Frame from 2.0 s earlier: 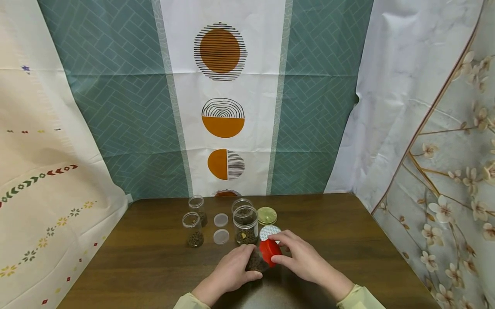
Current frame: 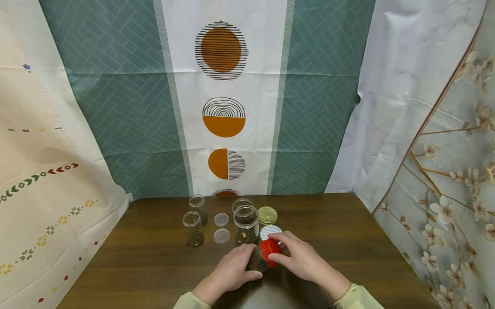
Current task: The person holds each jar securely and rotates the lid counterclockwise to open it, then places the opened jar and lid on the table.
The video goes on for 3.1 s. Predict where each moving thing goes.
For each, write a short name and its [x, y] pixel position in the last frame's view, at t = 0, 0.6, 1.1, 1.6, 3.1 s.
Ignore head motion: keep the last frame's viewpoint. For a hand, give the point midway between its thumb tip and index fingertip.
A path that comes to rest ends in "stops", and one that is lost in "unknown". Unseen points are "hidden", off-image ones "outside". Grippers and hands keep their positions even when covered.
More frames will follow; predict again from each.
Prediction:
red screw lid: [271, 251] [271, 253] [273, 252] [276, 246] [282, 264]
right hand: [266, 247] [265, 251] [267, 250] [271, 245] [275, 264]

